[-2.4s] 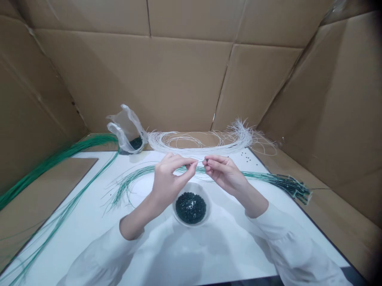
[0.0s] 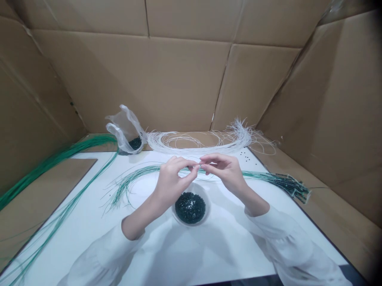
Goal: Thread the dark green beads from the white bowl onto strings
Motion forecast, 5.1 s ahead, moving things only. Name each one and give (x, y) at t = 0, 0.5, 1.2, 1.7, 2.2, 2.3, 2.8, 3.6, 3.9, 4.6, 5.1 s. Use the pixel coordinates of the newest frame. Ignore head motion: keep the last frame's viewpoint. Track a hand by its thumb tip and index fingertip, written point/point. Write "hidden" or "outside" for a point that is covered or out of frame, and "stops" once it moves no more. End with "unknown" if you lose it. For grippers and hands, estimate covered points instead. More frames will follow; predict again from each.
thin white string: (198, 164) (198, 160) (199, 167) (199, 168) (204, 158) (205, 158) (206, 160) (199, 164) stops
left hand: (197, 169)/(200, 169) (188, 161)/(191, 156) (197, 169)/(197, 172) (198, 172)/(200, 173) (189, 162)/(188, 165) (187, 162)/(189, 165) (191, 162)/(193, 164) (199, 165)/(200, 167) stops
right hand: (202, 167)/(201, 161) (207, 160)/(205, 154) (203, 163)/(203, 158) (201, 164)/(201, 159) (194, 212)/(195, 216) (192, 212)/(194, 218) (198, 207)/(200, 216) (203, 168)/(200, 168) (203, 166)/(198, 166) (203, 166)/(199, 165) (204, 163)/(201, 162)

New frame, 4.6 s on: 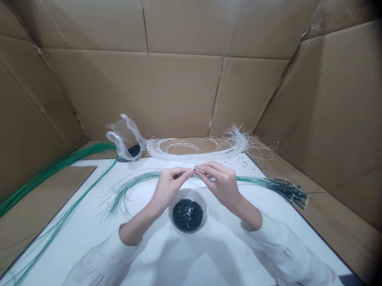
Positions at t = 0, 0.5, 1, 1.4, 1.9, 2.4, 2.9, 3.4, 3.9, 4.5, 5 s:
thin white string: (193, 170) (194, 168) (194, 169) (194, 169) (194, 169) (194, 169) (195, 169) (195, 169) (192, 168) (193, 172) (199, 163)
dark green bead: (195, 169) (197, 167) (198, 168) (198, 168) (198, 168) (197, 168) (198, 169) (197, 168) (200, 165) (189, 165) (180, 164)
left hand: (194, 172)/(198, 171) (193, 170)/(198, 171) (193, 170)/(198, 172) (191, 171)/(195, 173) (191, 173)/(195, 172) (192, 174)/(196, 174) (193, 174)/(198, 174) (193, 174)/(198, 175) (188, 172)/(191, 166) (191, 174)/(192, 173) (180, 165)/(182, 161)
right hand: (199, 172)/(195, 171) (199, 168)/(197, 168) (200, 170)/(198, 169) (198, 171)/(198, 169) (198, 170)/(198, 171) (198, 171)/(197, 170) (200, 171)/(198, 170) (200, 171)/(198, 170) (201, 168)/(200, 169) (195, 174)/(194, 171) (188, 219)/(189, 219)

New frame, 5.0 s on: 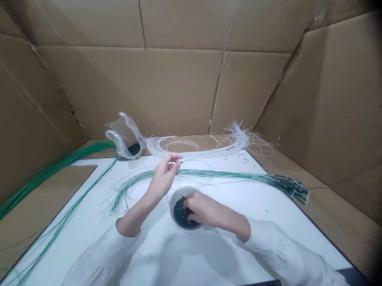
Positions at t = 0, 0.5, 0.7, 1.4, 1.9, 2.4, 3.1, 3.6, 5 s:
thin white string: (200, 160) (200, 161) (199, 160) (194, 165) (195, 165) (193, 166) (195, 167) (195, 167) (199, 161)
dark green bead: hidden hidden hidden (201, 165) (202, 166) (199, 166) (199, 167) (199, 166) (186, 162)
left hand: (181, 163)/(183, 159) (190, 166)/(188, 170) (192, 167)/(189, 170) (191, 165)/(193, 168) (191, 166)/(193, 169) (191, 168)/(193, 171) (192, 169)/(195, 173) (193, 170)/(196, 173) (183, 165)/(187, 163)
right hand: (190, 216)/(190, 216) (186, 216)/(187, 218) (196, 200)/(192, 203) (203, 167)/(202, 166) (203, 168)/(201, 168) (200, 170)/(199, 170) (201, 168)/(200, 170) (202, 168)/(201, 169) (190, 202)/(191, 205)

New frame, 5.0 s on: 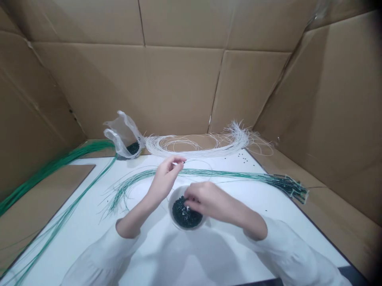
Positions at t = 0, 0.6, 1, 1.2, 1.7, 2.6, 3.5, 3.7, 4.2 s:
thin white string: (199, 160) (199, 161) (197, 160) (193, 160) (190, 164) (190, 165) (193, 166) stops
dark green bead: hidden hidden hidden hidden (198, 172) (199, 164) (200, 165) (199, 166) (197, 167)
left hand: (183, 164)/(186, 162) (187, 165)/(187, 168) (186, 164)/(186, 167) (186, 163)/(186, 167) (187, 164)/(189, 168) (187, 164)/(189, 169) (190, 167)/(193, 171) stops
right hand: (189, 201)/(190, 204) (190, 211)/(192, 218) (201, 182)/(194, 186) (200, 172)/(197, 172) (198, 173)/(201, 171) (201, 165)/(201, 164) (201, 168)/(201, 166) stops

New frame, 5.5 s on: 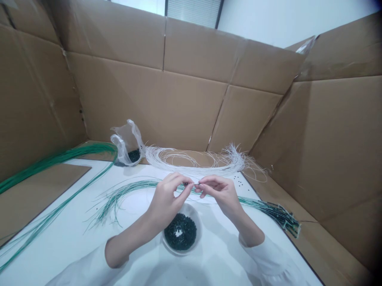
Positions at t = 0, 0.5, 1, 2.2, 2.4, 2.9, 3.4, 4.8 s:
left hand: (192, 185)/(195, 188) (192, 186)/(196, 189) (192, 186)/(195, 190) (183, 178)/(186, 184) (186, 177)/(187, 184) (185, 178)/(187, 183) (186, 178)/(187, 182) (191, 182)/(193, 188)
right hand: (200, 186)/(200, 184) (200, 186)/(200, 184) (197, 190)/(197, 187) (184, 240)/(184, 241) (184, 237)/(182, 240) (183, 237)/(179, 232) (194, 198)/(191, 198) (202, 183)/(201, 181)

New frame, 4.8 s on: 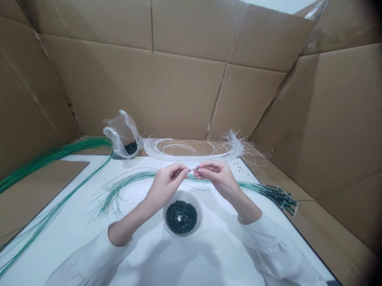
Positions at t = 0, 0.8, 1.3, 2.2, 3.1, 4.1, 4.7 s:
thin white string: (190, 170) (191, 170) (191, 171) (190, 170) (191, 172) (190, 175) (187, 179)
left hand: (189, 170)/(191, 176) (189, 171)/(191, 177) (189, 173)/(190, 177) (189, 173)/(191, 176) (190, 175)/(193, 178) (190, 173)/(191, 177) (182, 184)/(183, 186)
right hand: (199, 171)/(199, 168) (199, 174)/(199, 169) (197, 173)/(197, 170) (195, 176)/(194, 170) (198, 171)/(199, 167) (191, 176)/(192, 179) (191, 177)/(192, 179)

